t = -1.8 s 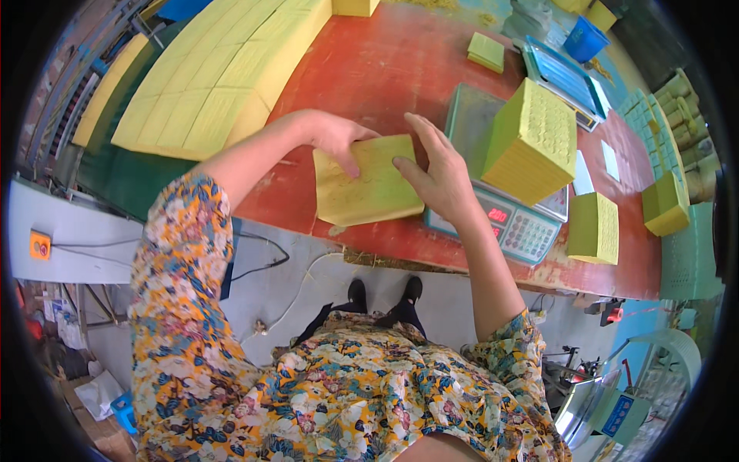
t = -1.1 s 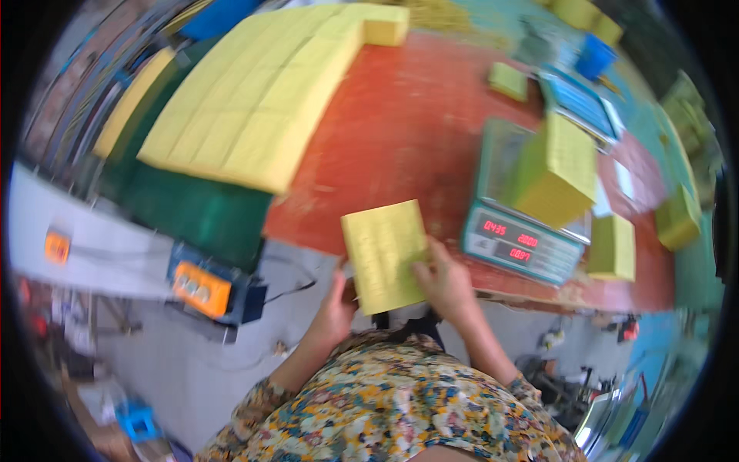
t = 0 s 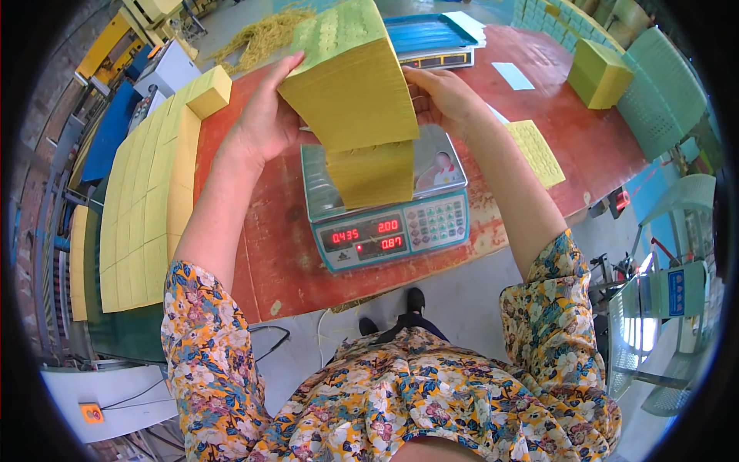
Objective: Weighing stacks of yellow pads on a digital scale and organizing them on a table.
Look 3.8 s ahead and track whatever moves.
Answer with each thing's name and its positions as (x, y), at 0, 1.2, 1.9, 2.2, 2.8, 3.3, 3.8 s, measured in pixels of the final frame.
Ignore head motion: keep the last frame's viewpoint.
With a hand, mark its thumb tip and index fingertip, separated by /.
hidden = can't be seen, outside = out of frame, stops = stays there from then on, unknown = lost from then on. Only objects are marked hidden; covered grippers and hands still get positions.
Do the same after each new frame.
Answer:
stack of yellow paper pads: (350, 79) (367, 89) (349, 80) stops
left hand: (297, 53)/(326, 70) (310, 75)/(331, 88) (274, 108)/(289, 101) (238, 241)/(258, 214) (256, 240)/(277, 215) (423, 198)/(431, 192) (527, 190)/(529, 173)
right hand: (400, 72)/(391, 89) (425, 96)/(414, 95) (423, 81)/(402, 80) (488, 152)/(460, 142) (479, 183)/(451, 174) (505, 196)/(480, 191) (594, 214)/(582, 213)

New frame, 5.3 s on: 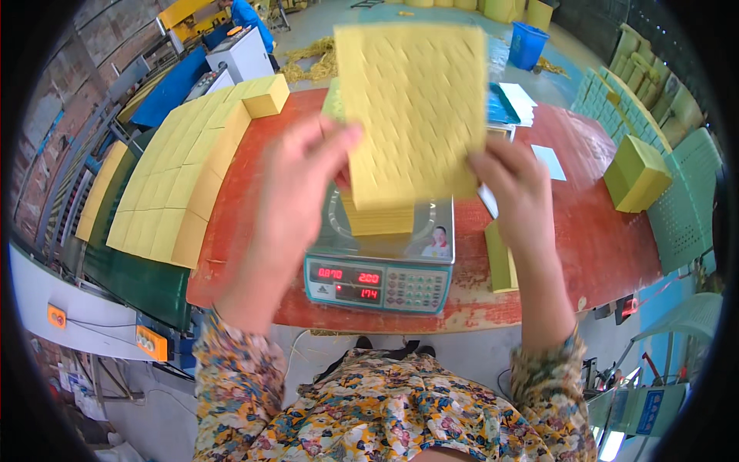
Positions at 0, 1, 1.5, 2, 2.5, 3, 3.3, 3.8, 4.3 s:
thin yellow embossed pad: (413, 113) (368, 95) (360, 94) hidden hidden hidden hidden hidden hidden
thin yellow embossed pad: hidden hidden hidden (527, 249) (527, 249) (527, 249) (530, 246) (531, 244) (513, 283)
left hand: (356, 130)/(360, 145) (334, 95)/(330, 113) (305, 99)/(314, 118) (270, 209)/(282, 225) (280, 209)/(293, 227) (491, 263)/(490, 262) (522, 283)/(526, 271) (520, 277)/(521, 271) (485, 293)/(478, 283)
right hand: (471, 161)/(465, 143) (405, 99)/(411, 87) (419, 94)/(418, 92) (439, 210)/(426, 204) (439, 217)/(427, 213) (534, 283)/(528, 273) (564, 321)/(558, 313) (560, 315)/(553, 307) (523, 314)/(524, 296)

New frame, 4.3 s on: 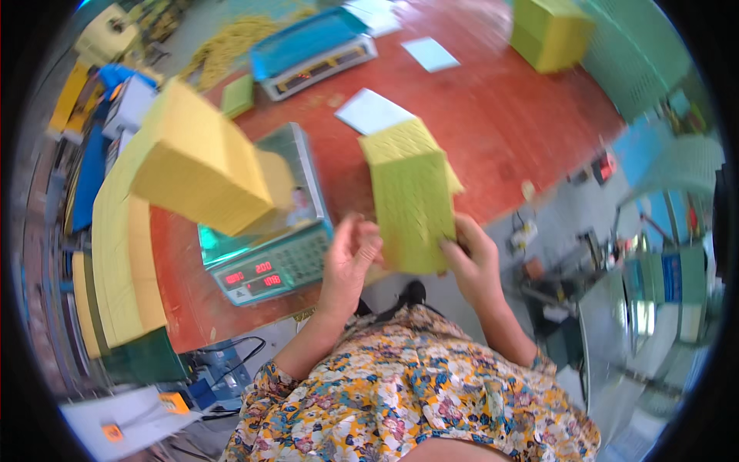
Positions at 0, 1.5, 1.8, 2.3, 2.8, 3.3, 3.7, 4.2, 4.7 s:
stack of yellow paper pads: (182, 150) (182, 150) (182, 150) (182, 150) (182, 150) (206, 176) (197, 204) (207, 204) (442, 57)
stack of yellow paper pads: (233, 194) (233, 194) (233, 194) (233, 194) (233, 194) (265, 229) (270, 238) (277, 241) (488, 106)
thin yellow embossed pad: (412, 213) (171, 115) (162, 122) (174, 126) (187, 130) (198, 135) (179, 177) hidden hidden
left hand: (376, 238)/(371, 228) (151, 137)/(156, 148) (135, 159)/(142, 169) (147, 226)/(155, 232) (130, 172)/(157, 169) (170, 150)/(198, 144) (161, 181)/(189, 171) (152, 192)/(177, 182) (349, 70)/(357, 60)
right hand: (441, 244)/(437, 222) (186, 100)/(192, 74) (197, 89)/(201, 76) (241, 134)/(230, 131) (261, 116)/(261, 111) (274, 135)/(270, 130) (323, 235)/(322, 213) (296, 260)/(286, 249) (518, 122)/(498, 116)

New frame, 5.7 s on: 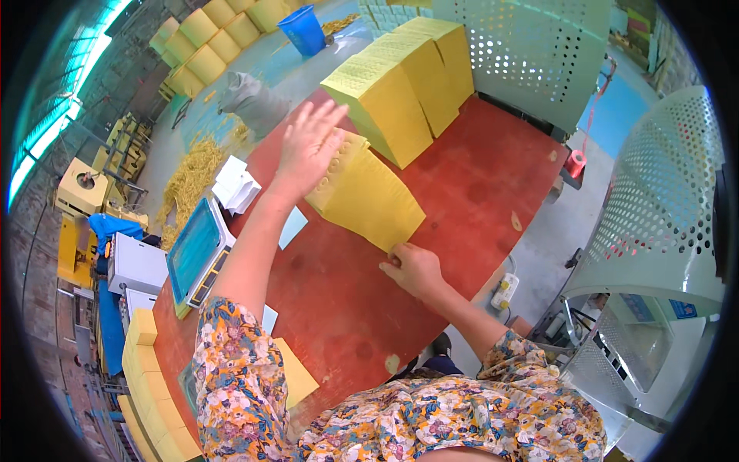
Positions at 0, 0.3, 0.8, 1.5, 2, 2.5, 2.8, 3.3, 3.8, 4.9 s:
stack of yellow paper pads: (344, 179) (340, 180) (339, 167) (335, 123) (341, 138) stops
stack of yellow paper pads: (390, 216) (391, 213) (389, 206) (374, 165) (359, 168) stops
stack of yellow paper pads: hidden hidden hidden hidden hidden hidden (132, 341) (132, 341) (132, 341) (147, 327)
left hand: (334, 135)/(336, 107) (346, 146)/(352, 139) (336, 182)/(320, 144) (334, 135)/(325, 105) (337, 302)/(314, 251) outside outside (172, 451)/(165, 442) (147, 385)/(139, 379) (134, 330)/(137, 330)
right hand: (386, 267)/(398, 259) (382, 254)/(393, 256) (381, 242)/(389, 245) (365, 202)/(374, 202) (394, 233)/(393, 232) (252, 458)/(250, 459) outside (176, 453)/(170, 449) (142, 350)/(143, 347) (133, 327)/(130, 317)

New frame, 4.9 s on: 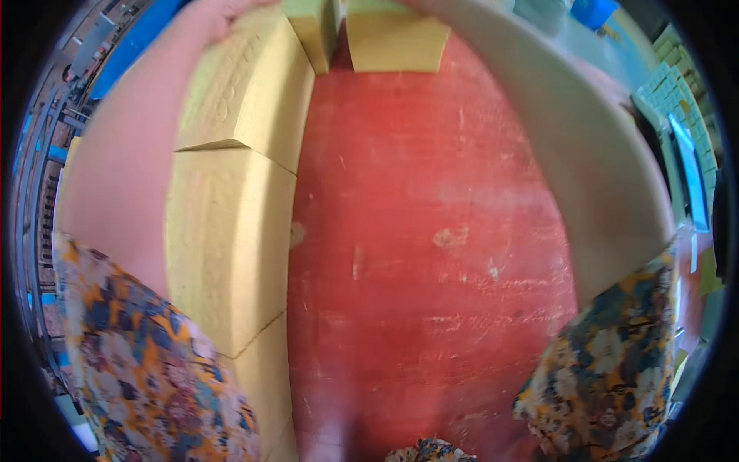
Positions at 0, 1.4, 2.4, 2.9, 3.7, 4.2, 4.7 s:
stack of yellow paper pads: (396, 35) (473, 433) outside outside (651, 361) (663, 348) (663, 348)
stack of yellow paper pads: (312, 29) (366, 447) outside outside outside outside outside
left hand: (275, 2)/(267, 13) outside/(334, 446) outside outside outside outside outside

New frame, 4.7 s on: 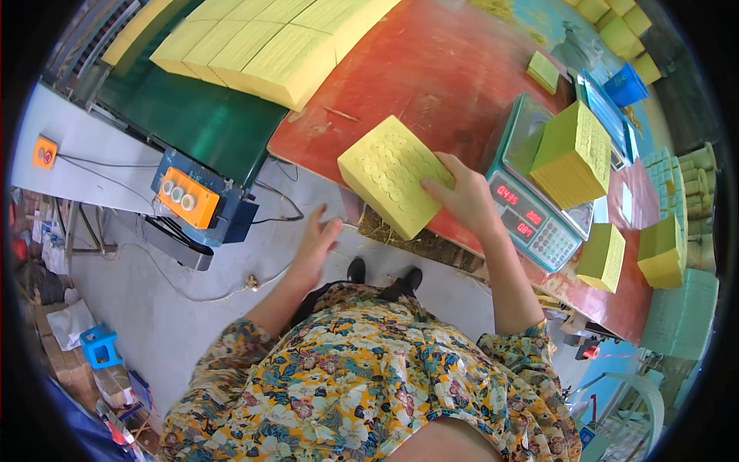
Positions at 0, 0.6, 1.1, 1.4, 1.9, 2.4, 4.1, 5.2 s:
stack of yellow paper pads: (396, 176) (374, 199) (600, 122) (609, 119) (599, 121) stops
left hand: (341, 217)/(326, 199) (344, 208)/(352, 192) (571, 96)/(572, 88) (631, 101)/(609, 99) (618, 100)/(597, 99) (604, 73)/(586, 83) (481, 201)/(485, 208) (596, 278)/(604, 271)
right hand: (425, 184)/(436, 158) (418, 218)/(432, 198) (620, 165)/(593, 153) (618, 144)/(605, 143) (609, 150)/(597, 149) (611, 157)/(597, 152) (549, 297)/(526, 283) (567, 339)/(558, 333)

